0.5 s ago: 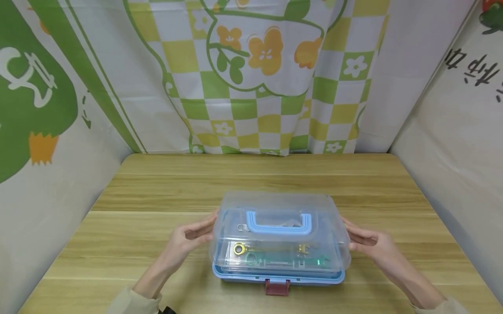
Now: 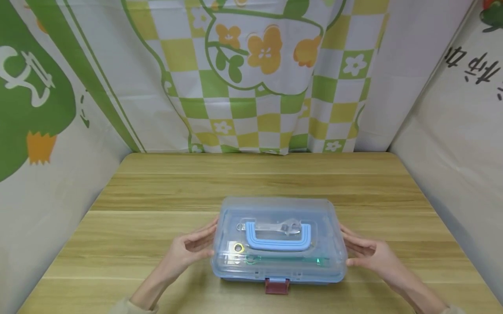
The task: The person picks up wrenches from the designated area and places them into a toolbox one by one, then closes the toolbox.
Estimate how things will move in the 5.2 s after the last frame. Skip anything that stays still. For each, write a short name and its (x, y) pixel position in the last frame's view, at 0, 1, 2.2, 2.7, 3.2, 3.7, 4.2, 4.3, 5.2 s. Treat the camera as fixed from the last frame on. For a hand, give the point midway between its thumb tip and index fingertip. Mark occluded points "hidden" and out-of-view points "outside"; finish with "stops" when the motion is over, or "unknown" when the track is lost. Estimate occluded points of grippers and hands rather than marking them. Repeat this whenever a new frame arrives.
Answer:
right hand: (333, 244) (337, 236) (284, 263) (274, 274) (268, 276) (269, 272) (269, 276) (267, 283) (275, 283)

